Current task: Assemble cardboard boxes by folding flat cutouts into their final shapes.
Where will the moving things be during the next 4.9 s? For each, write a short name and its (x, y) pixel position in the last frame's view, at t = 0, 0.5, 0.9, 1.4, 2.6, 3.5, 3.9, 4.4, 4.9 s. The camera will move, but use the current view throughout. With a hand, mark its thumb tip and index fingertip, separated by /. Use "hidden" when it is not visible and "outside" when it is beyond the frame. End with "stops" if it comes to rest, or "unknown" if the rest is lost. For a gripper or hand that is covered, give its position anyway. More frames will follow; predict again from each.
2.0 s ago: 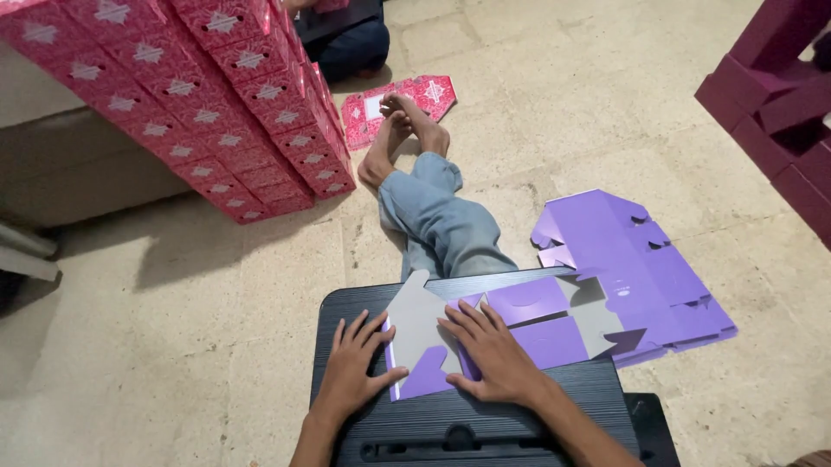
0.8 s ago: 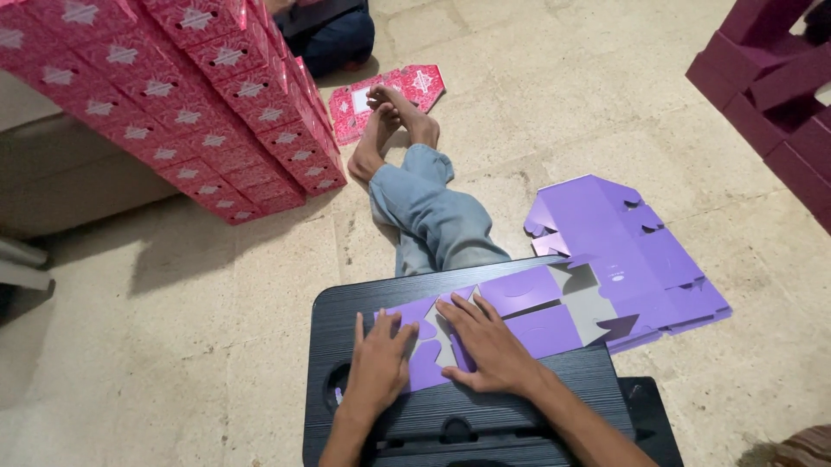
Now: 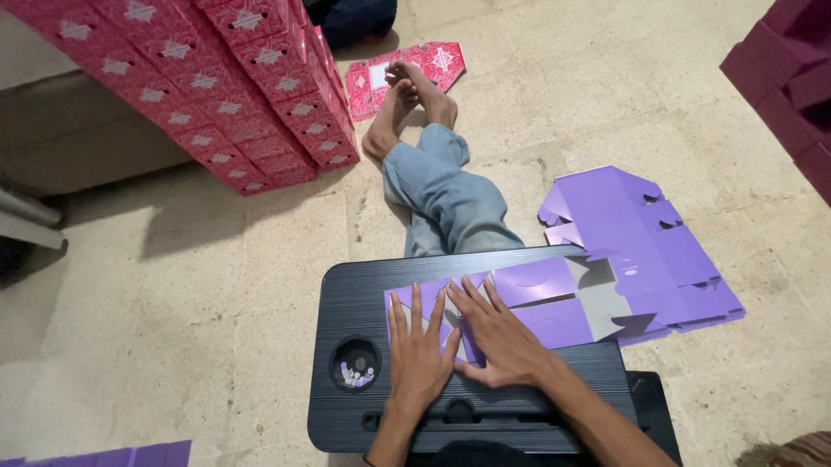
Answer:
purple cardboard box: (500, 311) (419, 304) (400, 301) (396, 297) (405, 287) (436, 323) (437, 325) (440, 322) (452, 314)
left hand: (461, 329)/(442, 289) (364, 333)/(356, 290) (363, 353)/(323, 324) (407, 313)/(407, 315) (431, 336)/(401, 309) (423, 325)/(382, 288) (430, 333)/(403, 297) (442, 338)/(428, 307) (420, 374)/(421, 322)
right hand: (451, 364)/(446, 289) (475, 366)/(461, 342) (511, 330)/(490, 287) (491, 313)/(485, 308) (473, 307)/(478, 303) (481, 307)/(477, 309) (479, 312)/(471, 315) (478, 322)/(472, 322) (468, 370)/(466, 332)

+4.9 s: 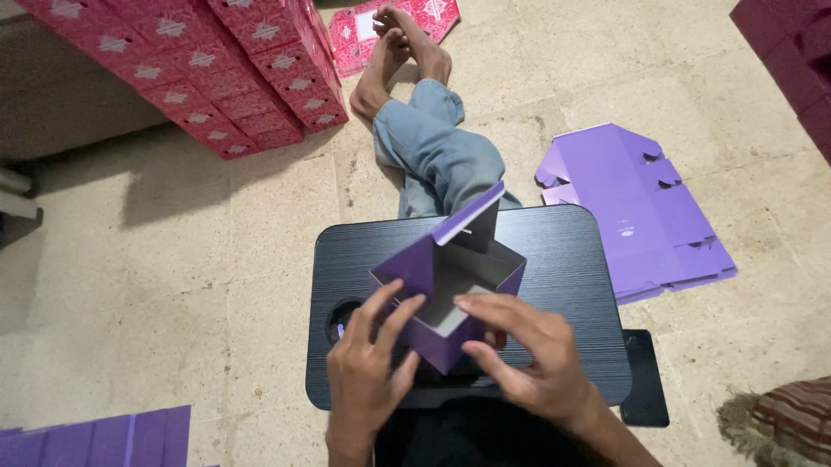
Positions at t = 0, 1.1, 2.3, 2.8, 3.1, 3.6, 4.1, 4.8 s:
purple cardboard box: (448, 288) (468, 289) (472, 275) (452, 268) stops
left hand: (414, 347)/(415, 296) (405, 314)/(374, 245) (469, 316)/(468, 311) (462, 305)/(462, 296) (461, 306)/(459, 295) stops
right hand: (465, 346)/(462, 308) (512, 320)/(510, 314) (482, 318)/(495, 294) (476, 302)/(484, 282) stops

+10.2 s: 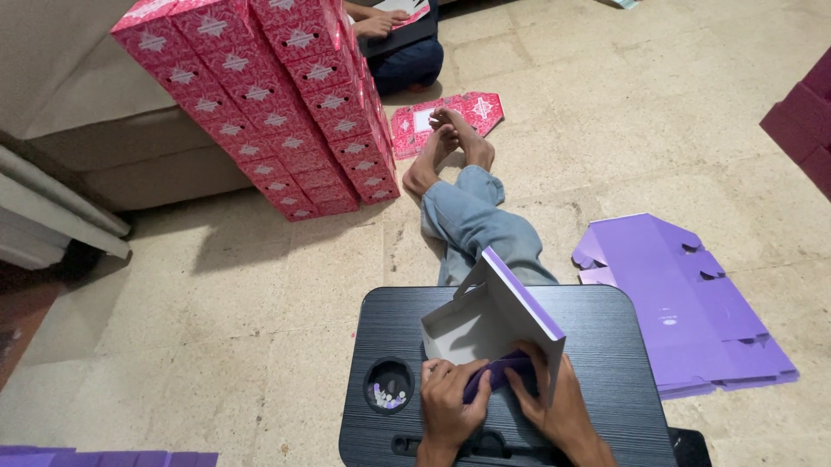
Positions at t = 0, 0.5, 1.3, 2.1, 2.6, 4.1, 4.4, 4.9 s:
purple cardboard box: (491, 332) (492, 332) (503, 342) (498, 342) (491, 353) (509, 355) stops
left hand: (488, 373)/(486, 363) (489, 373)/(487, 363) (483, 390)/(487, 379) (482, 384)/(481, 383) (479, 402)/(490, 401) (497, 400)/(489, 388) (500, 392)/(484, 377) (505, 393)/(502, 383)
right hand: (508, 372)/(515, 349) (509, 372)/(515, 351) (520, 390)/(528, 374) (537, 388)/(525, 380) (522, 391)/(525, 377) (537, 392)/(548, 383) (542, 391)/(563, 364) (541, 391)/(556, 371)

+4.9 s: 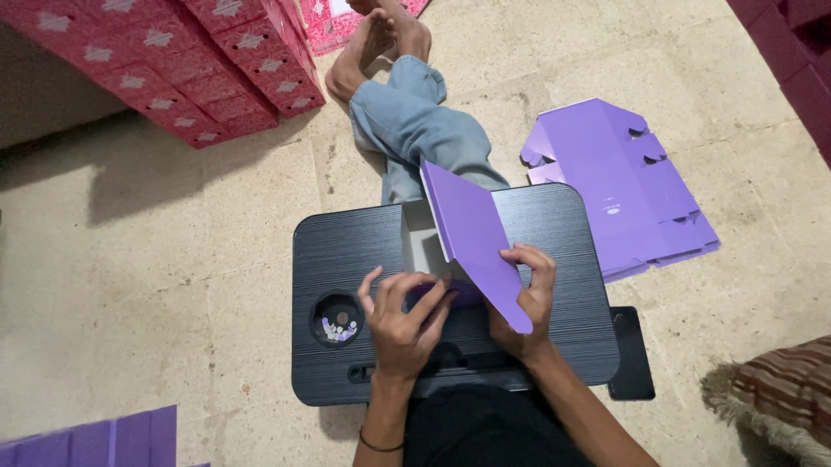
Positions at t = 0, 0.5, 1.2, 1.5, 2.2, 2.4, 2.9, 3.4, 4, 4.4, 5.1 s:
purple cardboard box: (457, 254) (455, 274) (462, 301) (459, 286) (465, 249) (467, 248) (464, 248) (465, 247) (469, 246) (464, 251) (443, 244)
left hand: (450, 292)/(445, 282) (405, 334)/(381, 297) (397, 361)/(381, 254) (421, 357)/(366, 258) (445, 302)/(406, 248) (445, 305)/(407, 248) (450, 304)/(402, 247) (449, 302)/(404, 247) (446, 298)/(401, 248) (445, 306)/(400, 252) (431, 271)/(413, 229)
right hand: (485, 284)/(499, 263) (504, 288)/(513, 253) (526, 287)/(508, 287) (514, 275)/(512, 264) (513, 267)/(524, 242) (513, 269)/(524, 243) (512, 269)/(523, 240) (512, 265)/(522, 240) (527, 267)/(537, 240) (629, 218)/(649, 207) (518, 252)/(485, 222)

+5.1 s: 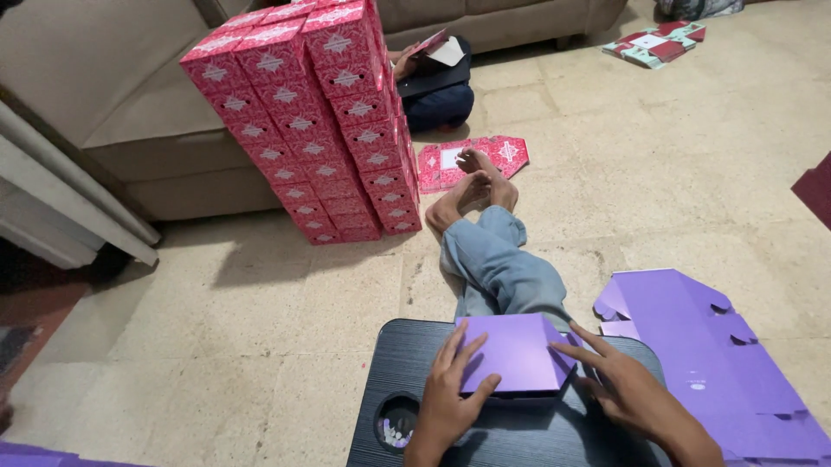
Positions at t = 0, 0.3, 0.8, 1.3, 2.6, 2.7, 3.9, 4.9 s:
purple cardboard box: (510, 355) (508, 349) (519, 389) (527, 387) stops
left hand: (498, 375)/(487, 334) (496, 370)/(477, 331) (482, 386)/(462, 348) (481, 374)/(461, 330) (480, 390)/(469, 345) stops
right hand: (582, 383)/(551, 345) (585, 357)/(535, 326) (586, 366)/(565, 334) (582, 359)/(573, 333) (586, 365)/(572, 331) stops

